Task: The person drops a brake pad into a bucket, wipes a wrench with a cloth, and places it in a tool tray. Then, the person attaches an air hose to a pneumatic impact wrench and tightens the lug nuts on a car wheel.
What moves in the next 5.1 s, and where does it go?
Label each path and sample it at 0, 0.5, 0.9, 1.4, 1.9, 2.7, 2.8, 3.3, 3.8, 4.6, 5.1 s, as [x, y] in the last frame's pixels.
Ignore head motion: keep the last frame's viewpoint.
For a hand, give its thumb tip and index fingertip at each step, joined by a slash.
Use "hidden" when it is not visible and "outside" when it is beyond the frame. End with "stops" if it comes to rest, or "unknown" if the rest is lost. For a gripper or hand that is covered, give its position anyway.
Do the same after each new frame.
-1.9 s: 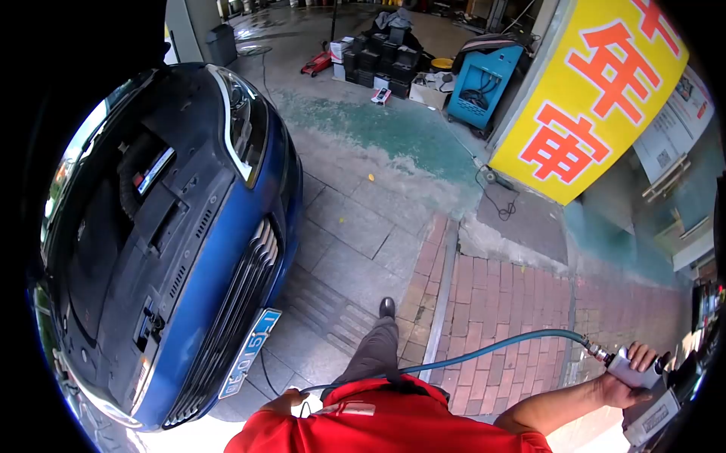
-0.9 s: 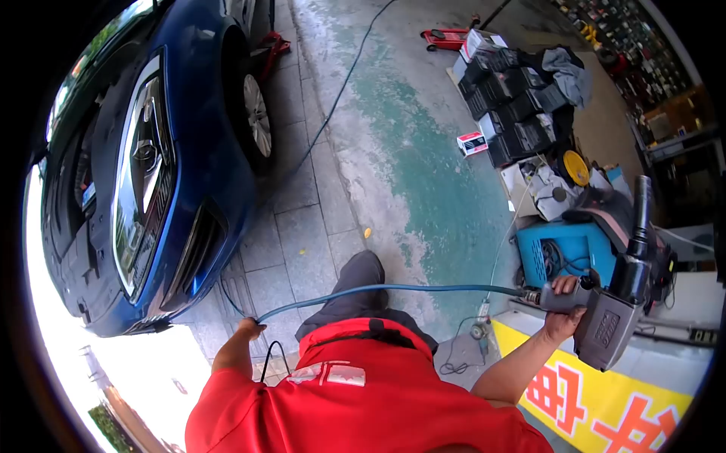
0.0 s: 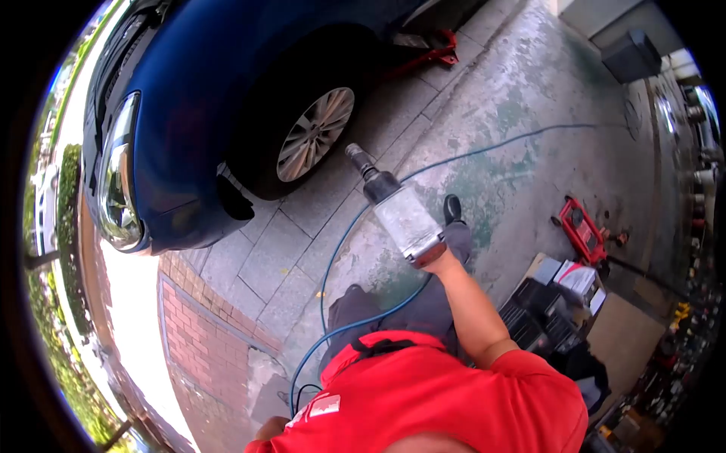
silver and black pneumatic impact wrench: [402, 215] [375, 166] [355, 158] [347, 154] [346, 157] [344, 158] [346, 156] [345, 154] [343, 153] [342, 153] [352, 154]
blue air hose: [357, 324] [395, 202] [373, 183] [373, 187] [363, 187] [357, 187] [357, 186] [357, 184] [355, 185] [356, 187] [367, 186]
left hand: [301, 394]/[296, 394] [335, 140]/[350, 135] [327, 138]/[337, 136] [324, 133]/[331, 132] [324, 133]/[330, 133] [324, 133]/[319, 134] [326, 136]/[328, 133] [324, 134]/[331, 131] [323, 131]/[329, 130] [324, 130]/[328, 130] [329, 134]/[333, 134]
right hand: [402, 242]/[401, 221] [387, 178]/[377, 159] [360, 153]/[354, 153] [352, 155]/[347, 150] [349, 164]/[344, 155] [345, 171]/[339, 163] [344, 171]/[340, 162] [345, 168]/[341, 164] [341, 166]/[337, 159] [340, 165]/[337, 159] [355, 159]/[350, 157]

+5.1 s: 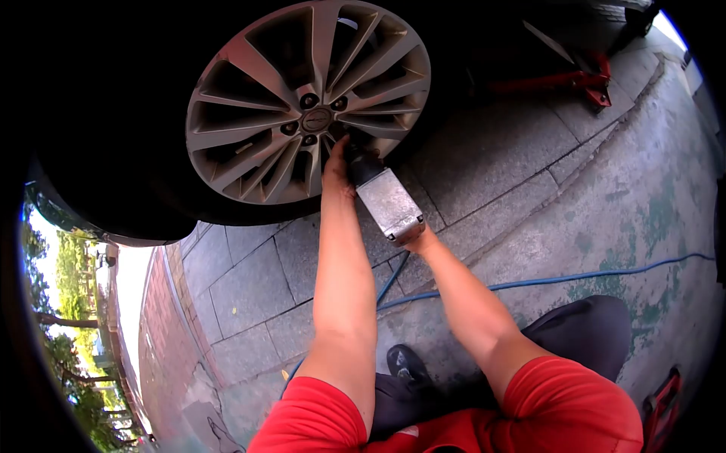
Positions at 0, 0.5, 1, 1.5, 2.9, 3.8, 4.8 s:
silver and black pneumatic impact wrench: [385, 197] [361, 166] [348, 162] [342, 174] [368, 182] [318, 212] [338, 202]
blue air hose: [390, 281] [387, 281] [383, 277] [395, 284] [393, 280] [362, 296] [342, 278]
left hand: [344, 131]/[357, 135] [309, 100]/[327, 102] [303, 94]/[318, 97] [305, 101]/[321, 106] [343, 114]/[353, 121] [283, 136]/[299, 138] [285, 129]/[310, 131]
right hand: [388, 211]/[380, 202] [367, 191]/[361, 172] [351, 199]/[351, 164] [358, 203]/[357, 164] [380, 192]/[375, 174] [330, 226]/[324, 204] [329, 232]/[323, 213]

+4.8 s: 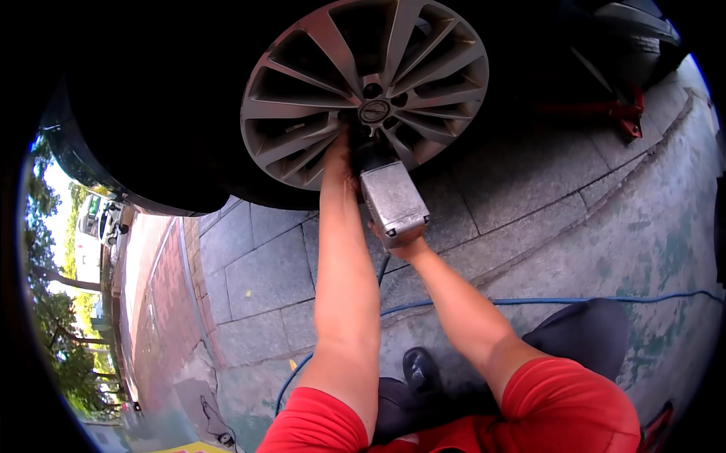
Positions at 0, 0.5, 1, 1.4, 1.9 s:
silver and black pneumatic impact wrench: [390, 195] [375, 197] [386, 196] [387, 191] [379, 183]
blue air hose: [383, 272] [395, 292] [393, 281] [381, 275] [386, 277]
left hand: [346, 115]/[370, 120] [340, 116]/[368, 119] [350, 114]/[364, 118] [353, 110]/[366, 119] [346, 101]/[359, 108]
right hand: [375, 224]/[373, 204] [375, 223]/[377, 198] [385, 210]/[375, 202] [370, 218]/[368, 203] [370, 215]/[370, 189]

